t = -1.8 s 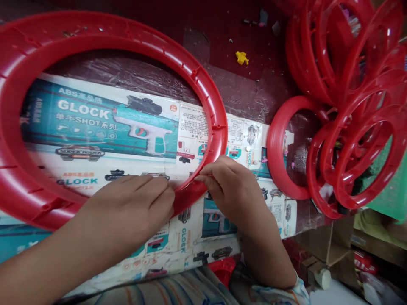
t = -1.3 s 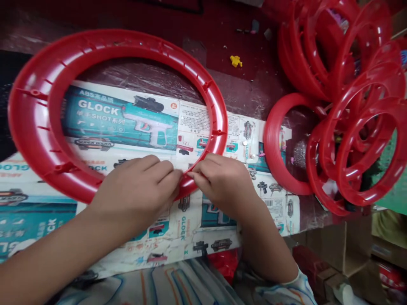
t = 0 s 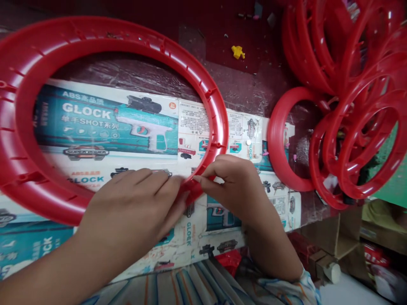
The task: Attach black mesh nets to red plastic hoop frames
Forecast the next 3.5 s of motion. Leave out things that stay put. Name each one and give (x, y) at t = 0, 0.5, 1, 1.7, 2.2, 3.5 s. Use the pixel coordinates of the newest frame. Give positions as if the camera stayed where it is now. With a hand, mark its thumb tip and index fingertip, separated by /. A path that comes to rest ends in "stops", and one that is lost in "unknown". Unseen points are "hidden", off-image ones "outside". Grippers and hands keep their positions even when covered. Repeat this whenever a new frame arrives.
left hand: (182, 191)/(173, 190) (185, 188)/(178, 190) (186, 182)/(174, 195) (173, 186)/(168, 195) (174, 190)/(179, 181) (186, 179)/(180, 191)
right hand: (200, 175)/(205, 186) (201, 176)/(218, 191) (194, 177)/(199, 183) (204, 171)/(204, 176) (199, 172)/(201, 180) (202, 171)/(205, 185)

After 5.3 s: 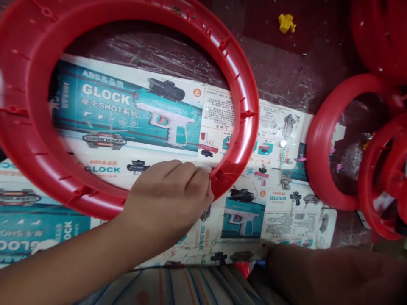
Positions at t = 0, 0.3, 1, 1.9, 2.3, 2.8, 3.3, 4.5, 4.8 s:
large red plastic hoop frame: (126, 102) (122, 99) (127, 104) (121, 107) (132, 107) (129, 105) (134, 107) (141, 118) (143, 119)
left hand: (202, 177)/(198, 186) (189, 183)/(200, 179) (194, 189)/(199, 179) (196, 179)/(196, 185) (188, 191)/(191, 194) (185, 193)/(186, 196) (196, 190)/(194, 193) (208, 175)/(199, 191) (207, 185)/(195, 195)

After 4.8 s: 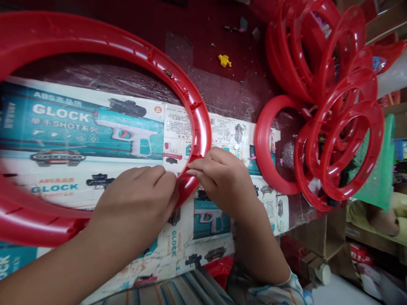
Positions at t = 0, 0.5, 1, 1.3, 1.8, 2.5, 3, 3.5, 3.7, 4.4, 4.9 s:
large red plastic hoop frame: (100, 129) (99, 126) (98, 125) (97, 124) (98, 125) (101, 124) (110, 126) (113, 131) (114, 129) (112, 131) (109, 132)
left hand: (173, 185)/(163, 197) (155, 190)/(160, 198) (146, 192)/(155, 202) (147, 190)/(157, 195) (156, 191)/(159, 203) (166, 188)/(160, 198) (179, 165)/(176, 181) (179, 183)/(176, 193) (179, 184)/(176, 193) (179, 184)/(168, 202) (172, 189)/(170, 202)
right hand: (191, 165)/(190, 171) (191, 164)/(188, 167) (187, 168)/(191, 173) (189, 167)/(193, 174) (192, 163)/(195, 172) (192, 162)/(199, 174) (195, 164)/(195, 170) (187, 175)/(183, 184) (194, 174)/(186, 185) (193, 171)/(197, 177) (196, 158)/(197, 166)

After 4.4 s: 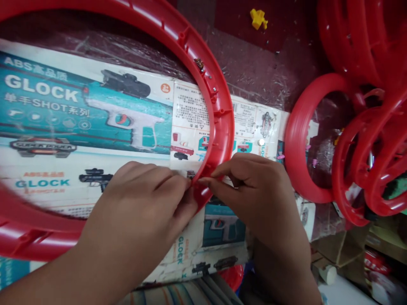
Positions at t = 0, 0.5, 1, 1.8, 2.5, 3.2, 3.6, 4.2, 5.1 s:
large red plastic hoop frame: (107, 119) (102, 119) (59, 149) (75, 139) (75, 138) (73, 150) (88, 148) (83, 119) (84, 120)
left hand: (190, 190)/(176, 206) (181, 194)/(178, 206) (182, 194)/(179, 197) (188, 195)/(181, 209) (181, 203)/(177, 208) (186, 193)/(182, 200) (161, 216)/(176, 217) (191, 195)/(171, 205) (186, 195)/(178, 198)
right hand: (207, 174)/(211, 182) (212, 158)/(212, 168) (199, 180)/(201, 186) (204, 184)/(202, 193) (206, 173)/(206, 181) (223, 167)/(213, 173) (220, 169)/(219, 177) (205, 177)/(224, 191) (217, 161)/(221, 169)

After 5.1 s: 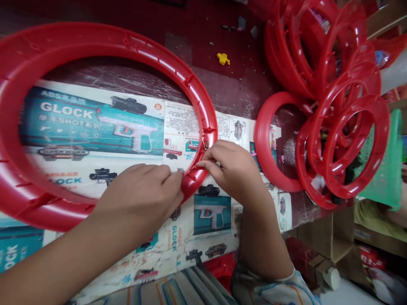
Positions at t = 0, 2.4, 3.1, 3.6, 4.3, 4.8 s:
large red plastic hoop frame: (104, 127) (124, 131) (71, 264) (71, 264) (71, 264) (146, 180)
left hand: (176, 184)/(171, 191) (206, 200)/(200, 182) unknown
right hand: (200, 157)/(204, 164) (203, 179)/(201, 171) (232, 225)/(241, 194) unknown

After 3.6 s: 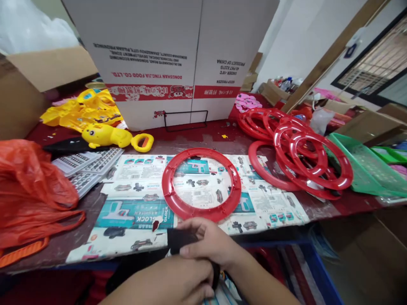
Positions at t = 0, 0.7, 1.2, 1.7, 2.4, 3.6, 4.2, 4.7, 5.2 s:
large red plastic hoop frame: (202, 185) (202, 185) (199, 194) (199, 198) (196, 194) (190, 188) stops
black mesh net with Throw Ball logo: (191, 250) (187, 255) (217, 233) (238, 237) (205, 222) (191, 186) stops
left hand: (209, 293)/(210, 294) (174, 222)/(161, 226) (185, 162)/(183, 152) (173, 193)/(165, 173) (193, 190)/(194, 193) (185, 157)/(181, 162) (187, 160)/(192, 160) stops
right hand: (182, 254)/(178, 226) (207, 236)/(200, 237) (218, 245)/(216, 242) (234, 241)/(233, 243) (198, 188)/(196, 191) (191, 159)/(195, 165) (196, 158)/(198, 166) (197, 157)/(200, 166) (206, 159)/(205, 162)

